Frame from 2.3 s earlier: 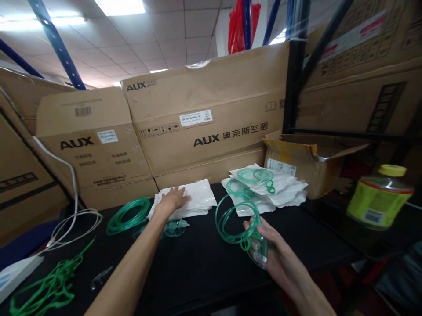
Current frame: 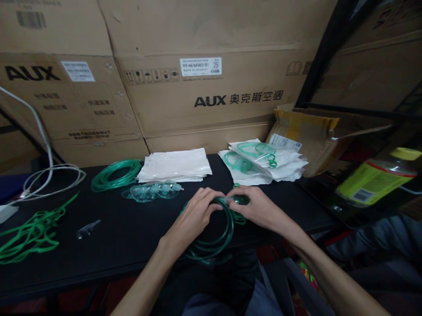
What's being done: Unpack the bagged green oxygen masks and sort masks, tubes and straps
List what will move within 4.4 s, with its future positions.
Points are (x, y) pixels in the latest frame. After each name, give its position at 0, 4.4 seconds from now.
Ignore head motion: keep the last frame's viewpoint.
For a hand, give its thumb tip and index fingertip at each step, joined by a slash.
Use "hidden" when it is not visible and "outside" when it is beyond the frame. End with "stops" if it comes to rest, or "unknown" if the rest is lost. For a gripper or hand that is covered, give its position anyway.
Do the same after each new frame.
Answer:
coiled green tube: (210, 230) (211, 218)

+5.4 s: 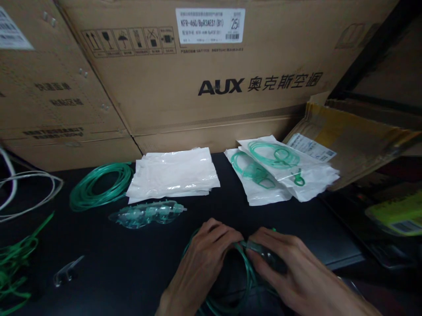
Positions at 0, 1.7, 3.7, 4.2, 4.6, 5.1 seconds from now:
coiled green tube: (228, 274) (222, 279) (81, 169) (101, 184) stops
clear green oxygen mask: (269, 256) hidden hidden hidden hidden (217, 242)
green elastic strap: (272, 233) hidden hidden hidden hidden (213, 292)
left hand: (233, 243)/(244, 244) (220, 243)/(237, 235) (70, 163)/(63, 163) (91, 174)/(82, 171) (56, 219)/(64, 208) (215, 248)/(223, 239)

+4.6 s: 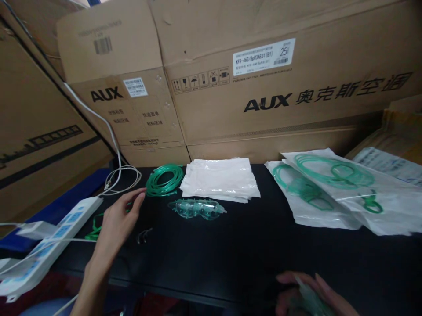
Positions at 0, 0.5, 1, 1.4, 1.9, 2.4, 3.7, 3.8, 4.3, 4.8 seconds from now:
clear green oxygen mask: hidden (259, 245) (260, 244) (262, 254) (262, 243) (260, 251) (271, 252) (271, 255) (290, 260) (285, 263)
green elastic strap: hidden (254, 286) (244, 281) (255, 271) (260, 279) (257, 257) (253, 290) (249, 287) (240, 273) (248, 286)
left hand: (144, 196)/(146, 191) (257, 248)/(264, 245) (248, 242)/(252, 241) (252, 253)/(256, 253) (251, 251)/(254, 268) (248, 256)/(249, 276) (261, 264)/(256, 262) (259, 265)/(258, 271) (244, 245)/(243, 234) (263, 264)/(261, 260)

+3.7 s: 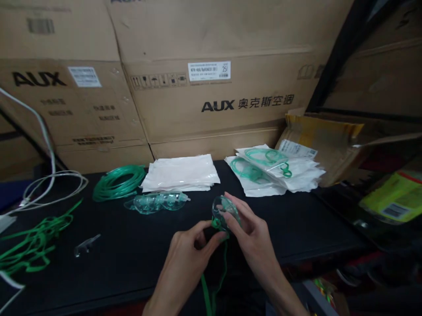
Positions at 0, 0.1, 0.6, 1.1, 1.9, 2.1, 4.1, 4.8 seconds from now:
clear green oxygen mask: (225, 212) (224, 215) (239, 215) (236, 218) (236, 218) (238, 215) (223, 222) (221, 216)
green elastic strap: (215, 259) (212, 257) (204, 249) (212, 257) (214, 254) (220, 254) (64, 225) (64, 225)
left hand: (220, 228)/(217, 232) (218, 230)/(218, 238) (204, 217)/(205, 212) (220, 226)/(221, 228) (217, 243)/(213, 258) (217, 257)/(212, 268) unknown
right hand: (225, 210)/(222, 194) (223, 213)/(220, 196) (229, 211)/(230, 195) (225, 220)/(226, 197) (229, 218)/(228, 202) (234, 212)/(236, 199) (231, 214)/(221, 198) (224, 216)/(221, 201)

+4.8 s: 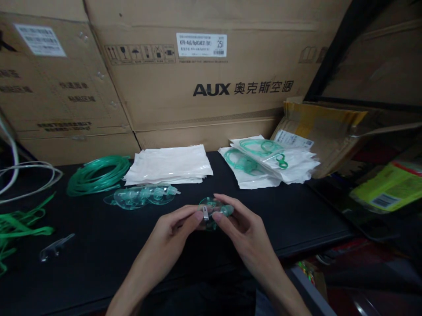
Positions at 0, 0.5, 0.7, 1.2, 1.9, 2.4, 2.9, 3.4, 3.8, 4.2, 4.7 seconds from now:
clear green oxygen mask: (212, 213) (213, 222) (215, 220) (218, 218) (215, 223) (215, 229) (211, 227) (206, 222) (208, 224) (207, 227) (203, 230)
small metal nose clip: (205, 213) (204, 219) (206, 214) (208, 211) (201, 216) (201, 216) (197, 222) (190, 220) (192, 222) (192, 225) (147, 226)
left hand: (205, 212)/(215, 211) (205, 222)/(211, 218) (204, 217)/(201, 211) (209, 219)/(210, 219) (208, 221)/(211, 226) (207, 220)/(206, 217) (203, 231)/(206, 211) (197, 229)/(201, 208) (198, 230)/(205, 213) (196, 232)/(204, 217) (151, 231)/(158, 222)
right hand: (215, 214)/(212, 196) (210, 221)/(210, 216) (213, 217)/(214, 214) (215, 214)/(211, 205) (212, 219)/(205, 212) (212, 215)/(206, 208) (209, 221)/(206, 212) (206, 232)/(203, 206) (208, 225)/(202, 210) (208, 224)/(202, 214) (203, 230)/(200, 217)

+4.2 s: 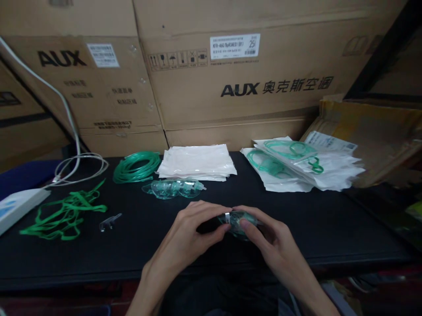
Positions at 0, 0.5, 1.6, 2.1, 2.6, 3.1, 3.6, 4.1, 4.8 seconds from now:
clear green oxygen mask: (237, 223) (234, 226) (232, 227) (229, 224) (231, 208) (199, 183) (189, 188) (192, 185) (192, 187)
small metal nose clip: (228, 218) (188, 213) hidden (108, 227) (108, 227) (108, 227) (108, 227) hidden hidden
left hand: (226, 226)/(234, 213) (187, 219)/(192, 212) (120, 217)/(122, 211) (202, 222)/(205, 225) (214, 204)/(213, 199) (183, 190)/(184, 179) (182, 189)/(183, 181) (179, 190)/(179, 179) (174, 188)/(174, 182)
right hand: (239, 220)/(231, 210) (234, 224)/(228, 213) (232, 230)/(226, 212) (232, 236)/(227, 209) (229, 214)/(225, 200) (206, 180)/(202, 176) (197, 185)/(194, 180) (194, 190)/(193, 171) (341, 144)/(330, 163)

